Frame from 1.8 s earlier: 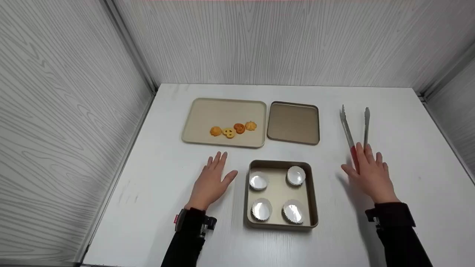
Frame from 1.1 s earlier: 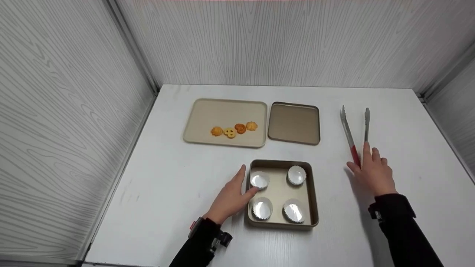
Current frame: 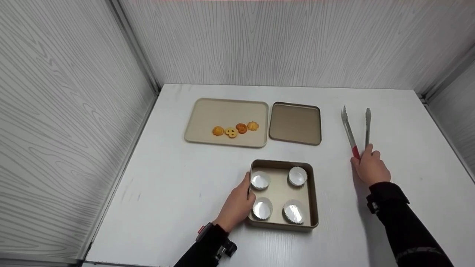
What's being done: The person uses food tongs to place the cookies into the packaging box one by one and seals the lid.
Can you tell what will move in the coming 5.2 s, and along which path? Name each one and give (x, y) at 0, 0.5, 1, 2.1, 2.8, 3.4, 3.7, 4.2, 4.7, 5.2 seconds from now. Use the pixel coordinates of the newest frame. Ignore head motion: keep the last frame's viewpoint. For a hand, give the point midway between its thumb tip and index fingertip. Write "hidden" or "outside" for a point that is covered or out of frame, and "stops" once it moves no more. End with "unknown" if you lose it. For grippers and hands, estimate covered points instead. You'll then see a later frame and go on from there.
metal tongs with red handles: (360, 141) (360, 139) (350, 134) (283, 141) (282, 139) (283, 139) (285, 141) (289, 143) (305, 151) (324, 163)
yellow swirl cookie: (253, 126) (253, 126) (253, 126) (253, 126) (253, 126) (253, 127) (254, 129) (255, 128) (265, 134) (280, 146)
right hand: (359, 149) (364, 150) (356, 147) (296, 147) (293, 144) (294, 144) (297, 145) (302, 148) (322, 160) (347, 173)

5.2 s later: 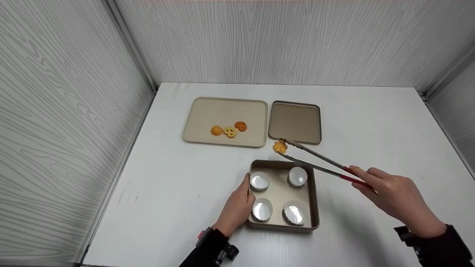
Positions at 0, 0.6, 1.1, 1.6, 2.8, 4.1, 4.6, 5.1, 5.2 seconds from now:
metal tongs with red handles: (325, 164) (345, 179) (350, 187) (348, 186) (339, 172) (294, 139) (281, 135) (273, 139) (272, 139)
yellow swirl cookie: (280, 147) (294, 165) (299, 174) (299, 174) (297, 180) stops
right hand: (349, 174) (373, 187) (376, 193) (373, 191) (368, 181) (312, 146) (296, 141) (286, 145) (284, 144)

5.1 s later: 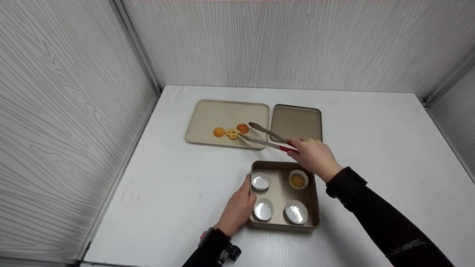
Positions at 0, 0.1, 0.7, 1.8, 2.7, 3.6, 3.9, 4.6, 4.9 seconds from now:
metal tongs with red handles: (275, 141) (273, 140) (271, 139) (278, 138) (285, 139) (314, 151) (321, 158) (316, 184) (313, 186)
brown pretzel-shaped cookie: (243, 128) (243, 128) (243, 128) (246, 125) (249, 122) (267, 127) (271, 135) (264, 170) (262, 176)
right hand: (287, 146) (285, 146) (283, 145) (291, 145) (298, 145) (335, 160) (345, 168) (342, 189) (335, 191)

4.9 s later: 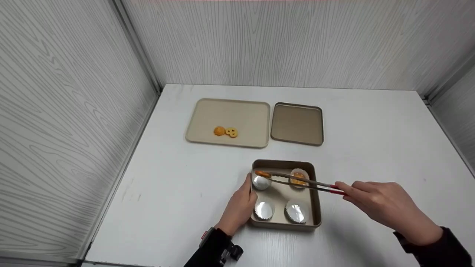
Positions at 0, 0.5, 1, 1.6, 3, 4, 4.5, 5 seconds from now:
metal tongs with red handles: (313, 185) (310, 184) (310, 184) (311, 185) (308, 157) (288, 140) (280, 140) (272, 141)
right hand: (336, 189) (332, 187) (330, 187) (331, 187) (330, 163) (305, 145) (293, 143) (283, 143)

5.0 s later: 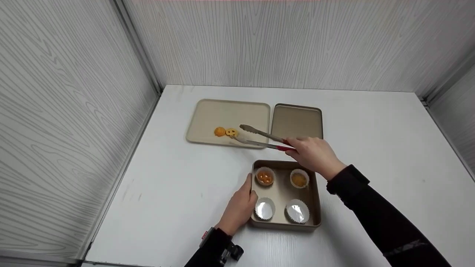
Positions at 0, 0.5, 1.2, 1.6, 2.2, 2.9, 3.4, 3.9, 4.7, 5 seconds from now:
metal tongs with red handles: (272, 142) (267, 142) (265, 140) (268, 141) (283, 145) (309, 154) (328, 164) (344, 176) (352, 195) (353, 199)
yellow pretzel-shaped cookie: (232, 133) (232, 133) (233, 132) (235, 132) (242, 132) (263, 135) (276, 144) (288, 159) (294, 184) (296, 192)
right hand: (284, 144) (278, 145) (273, 142) (277, 143) (293, 147) (328, 161) (350, 173) (372, 185) (379, 199) (382, 203)

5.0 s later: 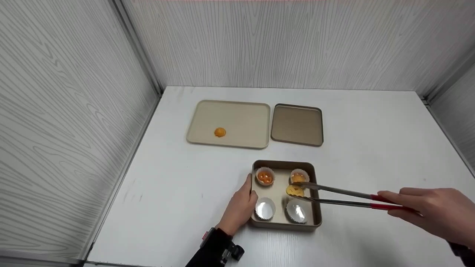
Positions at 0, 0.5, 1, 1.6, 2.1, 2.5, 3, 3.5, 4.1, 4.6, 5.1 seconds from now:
metal tongs with red handles: (353, 198) (356, 208) (352, 210) (349, 205) (342, 187) (331, 171) (313, 159) (295, 151) (281, 145) (268, 144) (258, 144)
yellow pretzel-shaped cookie: (295, 191) (298, 203) (298, 206) stops
right hand: (382, 202) (385, 209) (375, 210) (373, 206) (368, 190) (354, 176) (331, 164) (311, 155) (294, 151) (280, 149) (266, 148)

